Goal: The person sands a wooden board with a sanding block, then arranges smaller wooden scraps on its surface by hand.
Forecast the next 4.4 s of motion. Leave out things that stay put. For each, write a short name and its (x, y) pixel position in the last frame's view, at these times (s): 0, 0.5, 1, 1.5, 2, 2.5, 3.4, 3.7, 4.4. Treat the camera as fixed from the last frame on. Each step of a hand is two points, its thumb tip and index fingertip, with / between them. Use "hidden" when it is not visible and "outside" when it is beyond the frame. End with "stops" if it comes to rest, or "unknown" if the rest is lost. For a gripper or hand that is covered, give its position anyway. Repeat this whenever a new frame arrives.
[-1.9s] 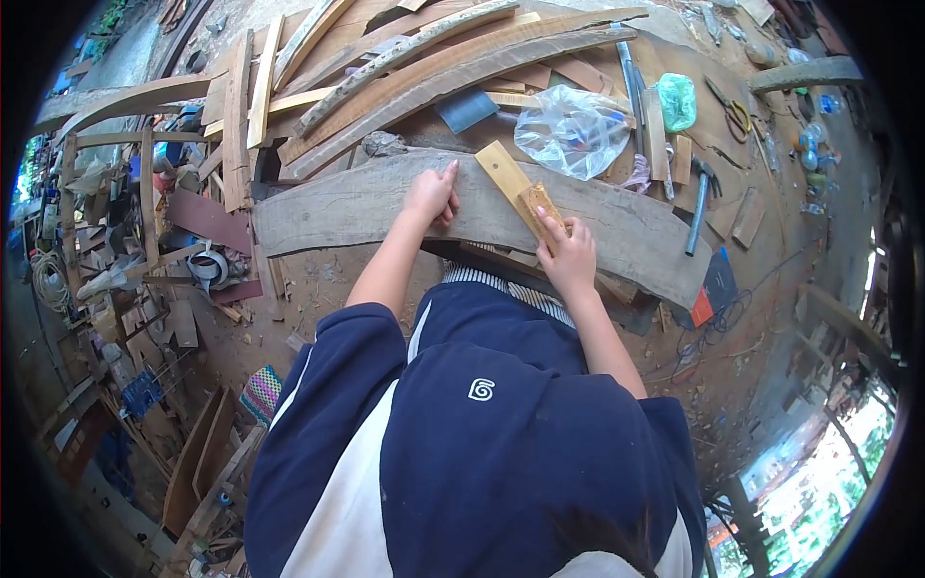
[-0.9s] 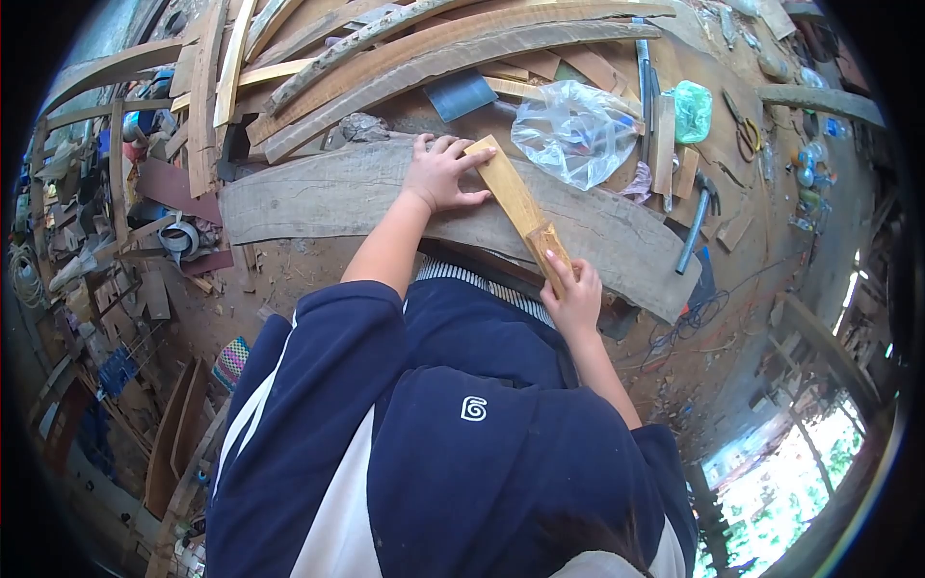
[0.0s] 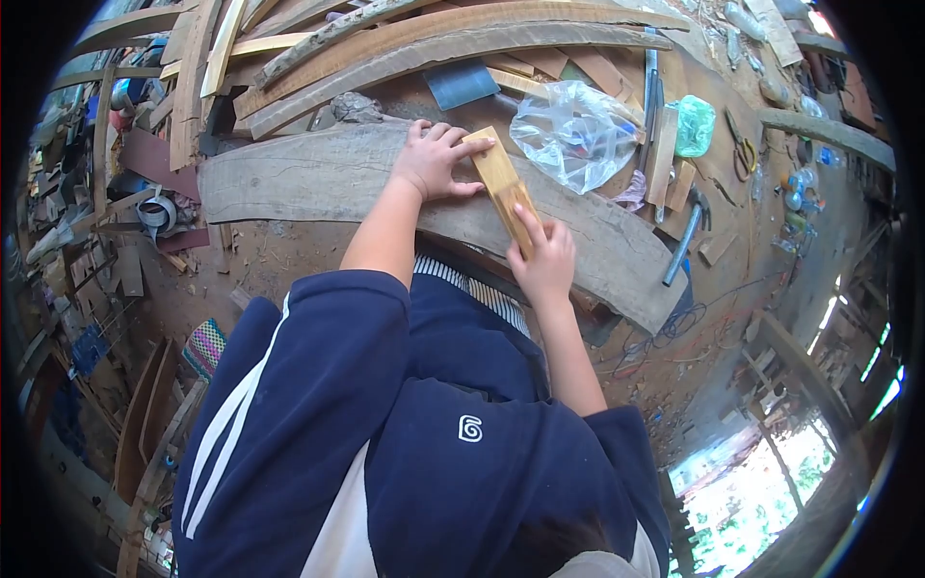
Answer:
small wooden sanding block: (520, 217) (543, 270) (519, 217) (518, 208) (546, 263) (509, 194) (537, 248) (529, 230) (542, 254)
right hand: (518, 246)/(520, 208) (537, 292)/(541, 259) (515, 246)/(519, 209) (505, 237)/(518, 200) (531, 285)/(544, 254) (507, 223)/(509, 192) (527, 269)/(531, 241) (523, 252)/(527, 224) (534, 274)/(540, 246)

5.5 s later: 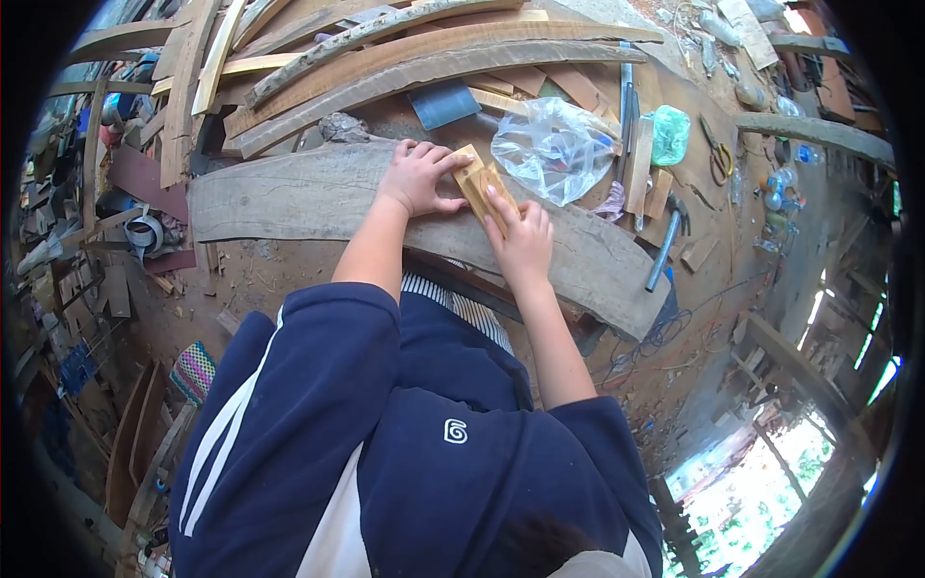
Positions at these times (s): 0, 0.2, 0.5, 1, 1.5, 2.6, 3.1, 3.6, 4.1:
small wooden sanding block: (493, 194) (519, 260) (518, 251) (513, 241) (485, 183) (515, 248) (491, 198) (519, 251) (527, 269)
right hand: (491, 225)/(493, 192) (511, 282)/(514, 253) (510, 276)/(514, 248) (509, 267)/(511, 236) (485, 212)/(483, 180) (508, 272)/(512, 241) (489, 225)/(490, 193) (512, 276)/(516, 247) (519, 290)/(524, 262)

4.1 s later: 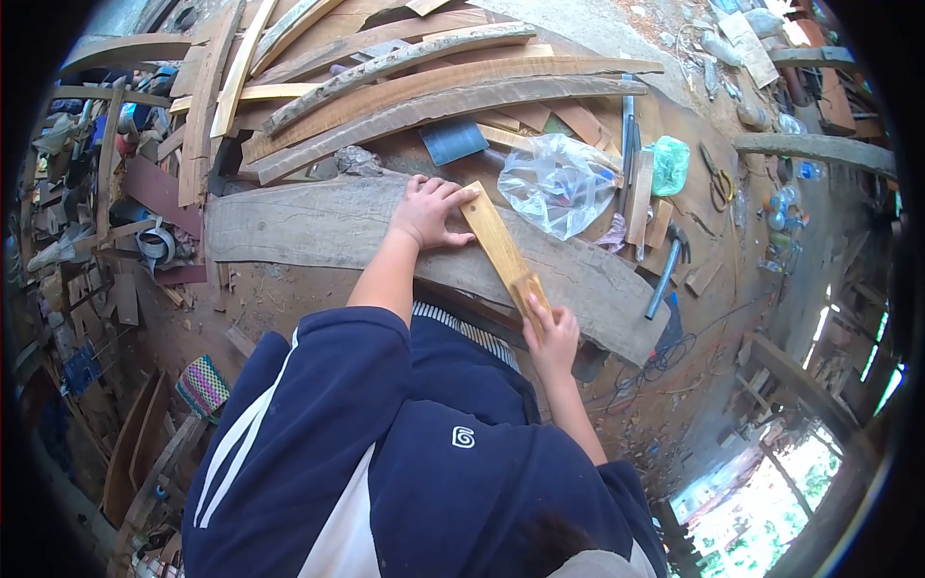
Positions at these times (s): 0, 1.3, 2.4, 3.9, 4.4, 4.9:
small wooden sanding block: (530, 301) (496, 233) (528, 293) (532, 298) (510, 254) (495, 225)
right hand: (522, 320)/(527, 294) (497, 263)/(500, 233) (521, 312)/(526, 284) (527, 317)/(532, 290) (508, 279)/(510, 250) (495, 254)/(495, 224)

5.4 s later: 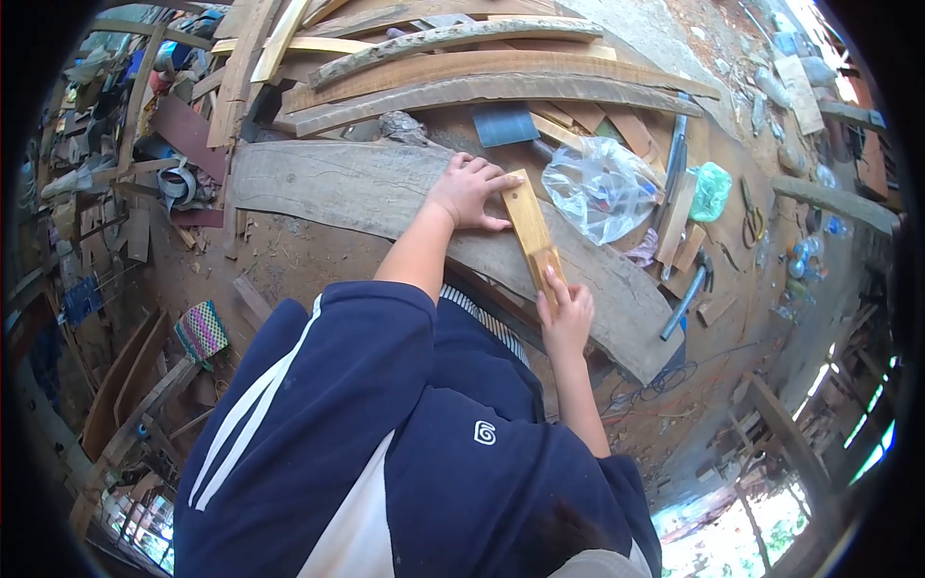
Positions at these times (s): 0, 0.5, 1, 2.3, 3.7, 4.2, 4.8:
small wooden sanding block: (549, 275) (557, 283) (538, 225) (538, 230) (502, 194) (459, 65) (459, 65)
yellow wooden board: (535, 236) (535, 240) (533, 231) (534, 233) (488, 198) (458, 77) (458, 77)
flat brown wood scrap: (630, 129) (630, 129) (630, 129) (630, 129) (630, 129) (630, 129) (660, 144)
left hand: (504, 224)/(517, 180) (505, 224)/(518, 179) (504, 222)/(517, 179) (504, 224)/(516, 178) (473, 205)/(483, 165) (587, 116)/(596, 83) (653, 147)/(662, 126)
right hand: (539, 294)/(547, 265) (549, 302)/(556, 277) (535, 254)/(542, 225) (534, 259)/(540, 230) (608, 290)/(625, 274) stops

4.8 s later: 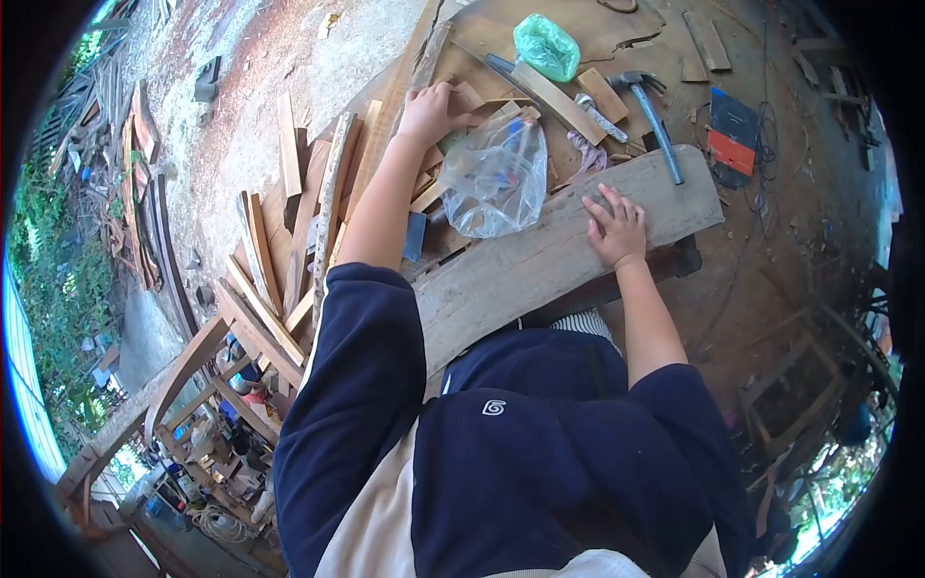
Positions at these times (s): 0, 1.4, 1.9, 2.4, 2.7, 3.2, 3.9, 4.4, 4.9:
short flat brown wood scrap: (460, 101) (457, 300) (462, 291) (469, 291) stops
flat brown wood scrap: (468, 98) (491, 293) (493, 286) stops
narrow yellow wood strip: hidden hidden hidden hidden hidden hidden (449, 131) (448, 275) (448, 287)
left hand: (467, 112)/(450, 91) (448, 285)/(452, 276) (515, 289)/(449, 266) (516, 291)/(453, 268) (509, 305)/(449, 280) (477, 103)/(472, 92) (449, 126)/(448, 111) (464, 289)/(445, 280) (493, 285)/(445, 270)

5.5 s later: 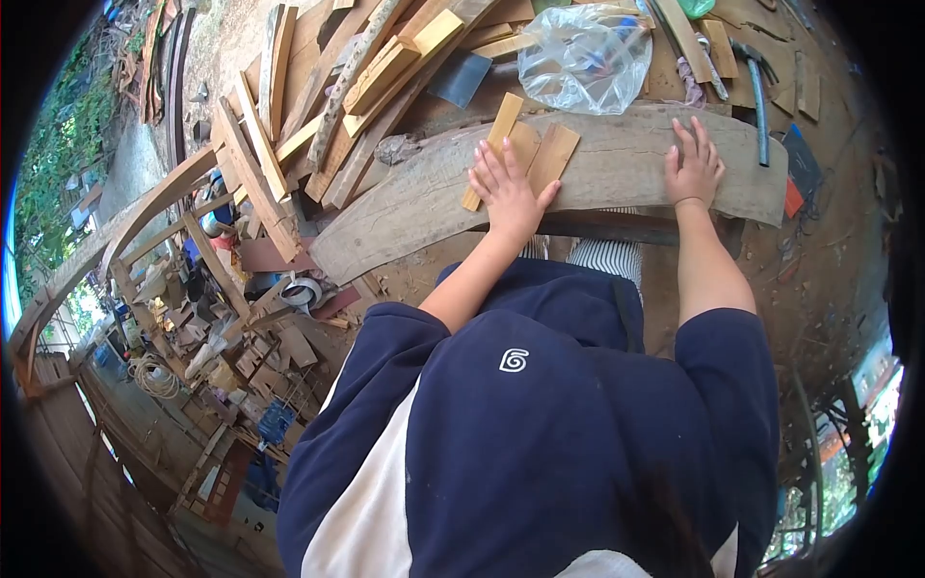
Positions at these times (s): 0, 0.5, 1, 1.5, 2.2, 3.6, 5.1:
short flat brown wood scrap: (516, 156) (520, 164) (520, 167) (517, 164) (541, 177) (549, 175) (549, 175)
narrow yellow wood strip: (493, 150) (503, 143) (475, 139) (473, 146) (473, 146) (476, 142) (560, 169)
left hand: (557, 185)/(498, 140) (531, 181)/(478, 143) (483, 157)/(452, 136) (522, 172)/(502, 150) (560, 204)/(528, 156) (485, 149)/(460, 117) (577, 42)/(566, 38)

